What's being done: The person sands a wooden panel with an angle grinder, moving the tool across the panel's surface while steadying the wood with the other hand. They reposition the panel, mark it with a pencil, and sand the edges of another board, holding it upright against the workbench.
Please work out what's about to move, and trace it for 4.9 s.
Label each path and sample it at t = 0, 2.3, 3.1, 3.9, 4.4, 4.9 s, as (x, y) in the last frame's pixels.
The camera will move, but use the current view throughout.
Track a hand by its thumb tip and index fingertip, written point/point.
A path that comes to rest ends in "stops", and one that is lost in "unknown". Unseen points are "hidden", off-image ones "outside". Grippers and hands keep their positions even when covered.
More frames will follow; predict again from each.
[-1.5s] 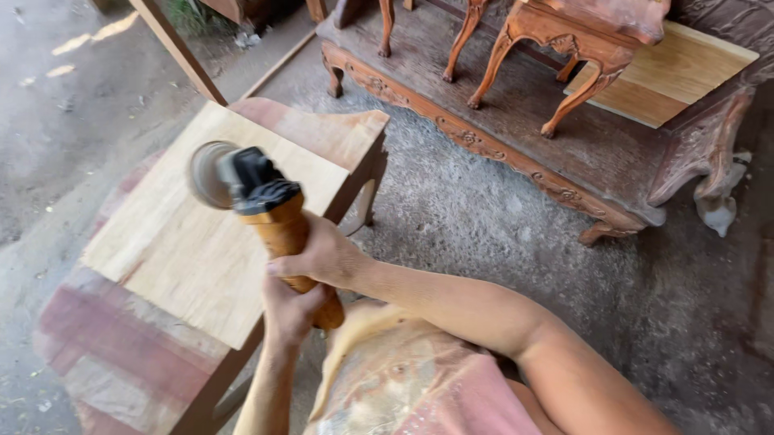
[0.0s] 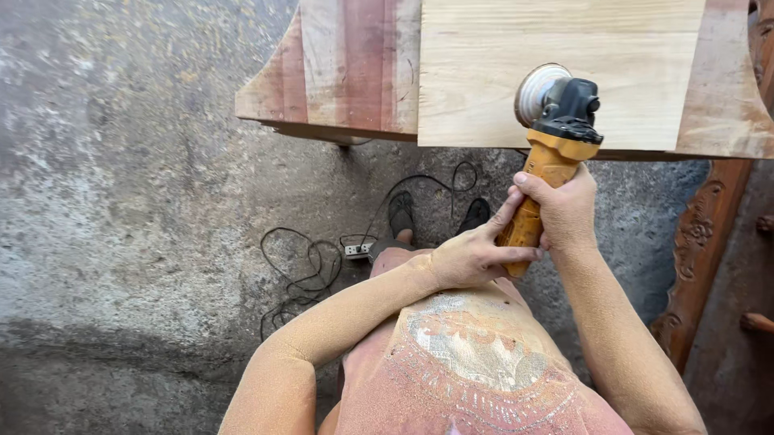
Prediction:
yellow and black angle grinder: (551, 163) (496, 194) (460, 157) (568, 155) (611, 142) (503, 121)
left hand: (510, 273)/(541, 258) (433, 33)/(397, 6) (436, 31)/outside (430, 38)/outside (422, 110)/(383, 18) (431, 134)/(383, 49)
right hand: (522, 177)/(539, 161) (470, 215)/(495, 194) (444, 183)/(469, 156) (538, 172)/(560, 154) (580, 154)/(593, 143) (479, 145)/(495, 123)

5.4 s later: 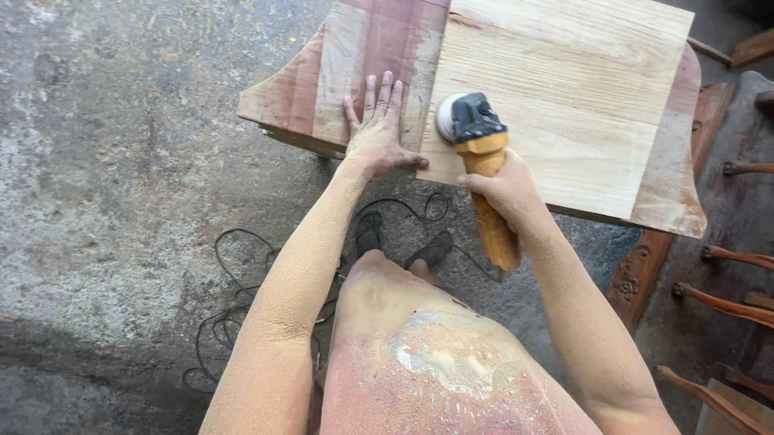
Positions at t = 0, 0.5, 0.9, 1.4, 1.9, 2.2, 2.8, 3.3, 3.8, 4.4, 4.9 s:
yellow and black angle grinder: (484, 162) (621, 202) (538, 156) (593, 164) (524, 133) (515, 124) (522, 127) (476, 112) (461, 94) (632, 154) (513, 145)
left hand: (426, 172)/(396, 81) (425, 177)/(394, 83) (430, 170)/(401, 69) (429, 174)/(399, 73) (424, 172)/(400, 66) (425, 171)/(396, 64) (425, 171)/(397, 65) (427, 170)/(397, 64) (420, 171)/(396, 65) (419, 168)/(393, 57) (542, 235)/(499, 172)
right hand: (462, 182)/(479, 161) (599, 204)/(607, 203) (516, 169)/(529, 159) (567, 174)/(582, 164) (502, 147)/(515, 134) (495, 143)/(508, 128) (499, 143)/(513, 132) (460, 131)/(476, 111) (448, 117)/(463, 102) (597, 156)/(607, 157) (488, 153)/(514, 145)

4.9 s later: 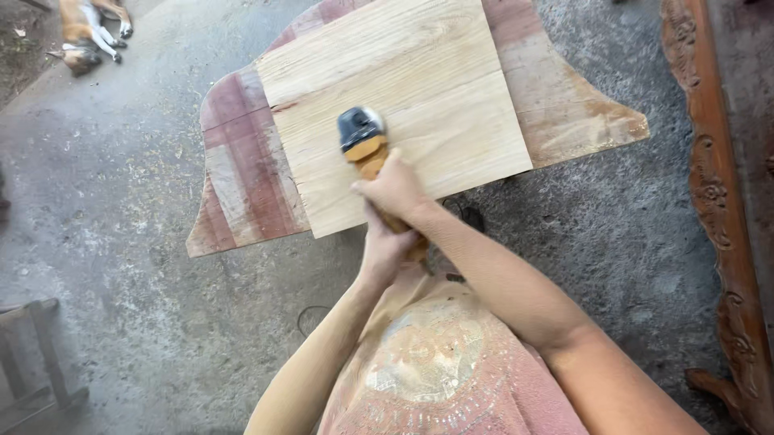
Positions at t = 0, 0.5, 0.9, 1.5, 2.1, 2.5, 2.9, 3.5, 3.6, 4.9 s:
yellow and black angle grinder: (373, 167) (407, 152) (466, 100) (454, 101) (445, 77) (327, 137) (471, 82) (345, 126) (355, 120) (369, 81)
left hand: (427, 229)/(382, 191) (439, 221)/(408, 176) (479, 175)/(445, 121) (470, 172)/(441, 131) (464, 146)/(432, 107) (378, 181)/(364, 170) (491, 147)/(445, 108) (390, 163)/(355, 151) (398, 160)/(354, 144) (379, 133)/(346, 114)
right hand: (358, 185)/(389, 160) (389, 170)/(423, 150) (441, 112)/(465, 108) (428, 121)/(455, 112) (423, 99)/(440, 94) (323, 157)/(347, 137) (445, 101)/(462, 101) (331, 147)/(348, 124) (338, 141)/(354, 123) (351, 99)/(362, 89)

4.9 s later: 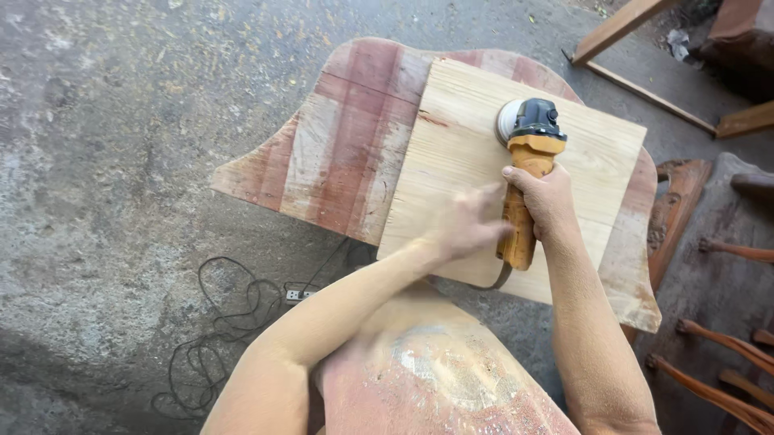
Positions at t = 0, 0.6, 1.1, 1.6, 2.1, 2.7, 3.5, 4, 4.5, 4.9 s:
yellow and black angle grinder: (531, 167) (486, 127) (538, 135) (630, 183) (465, 139) (556, 185) (568, 205) (611, 245) (551, 247) (509, 236)
left hand: (505, 214)/(480, 170) (423, 149)/(408, 145) (420, 153)/(405, 146) (421, 154)/(407, 148) (418, 155)/(403, 147) (414, 154)/(401, 150) stops
right hand: (504, 169)/(513, 163) (456, 137)/(472, 128) (515, 145)/(528, 139) (604, 178)/(614, 174) (451, 156)/(476, 142) (528, 192)/(540, 185) (543, 208)/(556, 204) (581, 240)/(594, 237) (527, 253)/(542, 248) (493, 245)/(512, 232)

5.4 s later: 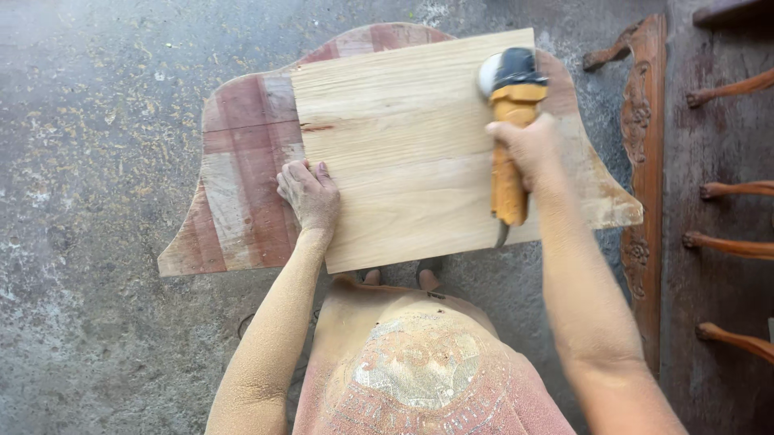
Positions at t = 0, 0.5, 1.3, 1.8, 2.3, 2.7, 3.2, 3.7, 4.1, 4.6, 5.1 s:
yellow and black angle grinder: (514, 117) (503, 85) (426, 203) (391, 217) (394, 242) (395, 246) (436, 240) (431, 206) (514, 189) (462, 150) (589, 279)
left hand: (323, 159)/(308, 159) (326, 162)/(313, 161) (345, 252)/(340, 256) (355, 254)/(357, 252) (355, 254)/(356, 252) (330, 253)/(355, 250) (345, 255)/(355, 257) (343, 259)/(348, 264) (341, 258)/(346, 264) (333, 258)/(338, 265) (381, 264)/(381, 210)
right hand: (485, 130)/(498, 123) (480, 101)/(497, 81) (401, 223)/(416, 199) (370, 242)/(385, 213) (376, 265)/(391, 234) (378, 273)/(391, 240) (413, 265)/(431, 237) (415, 229)/(434, 206) (486, 201)/(502, 189) (442, 173)/(456, 158) (564, 274)/(572, 270)

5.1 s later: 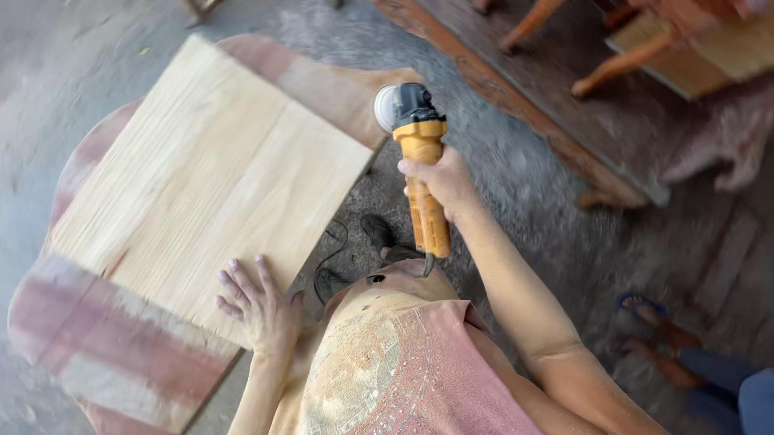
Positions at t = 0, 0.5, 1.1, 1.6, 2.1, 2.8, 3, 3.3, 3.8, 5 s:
yellow and black angle grinder: (421, 153) (470, 180) (484, 150) (469, 128) (441, 132) (398, 120) (349, 134) (292, 164) (150, 348) (114, 302)
pale rectangular wooden panel: (212, 196) (216, 203) (183, 224) (213, 260) (231, 257) (224, 199) (224, 199) (224, 199) (224, 199) (278, 124)
left hand: (301, 297)/(251, 263) (256, 281)/(237, 248) (71, 302)/(62, 307) (253, 327)/(259, 322) (302, 319)/(260, 340) (414, 248)/(374, 211) (409, 216)/(392, 189) (372, 237)/(344, 211) (237, 357)/(198, 330) (179, 302)/(99, 349)
right hand: (400, 169)/(408, 159) (453, 193)/(458, 181) (471, 161)/(471, 148) (459, 146)/(458, 128) (436, 152)/(433, 133) (393, 139)/(389, 126) (347, 156)/(345, 141) (288, 191)/(288, 171) (201, 354)/(160, 319) (356, 174)/(313, 144)

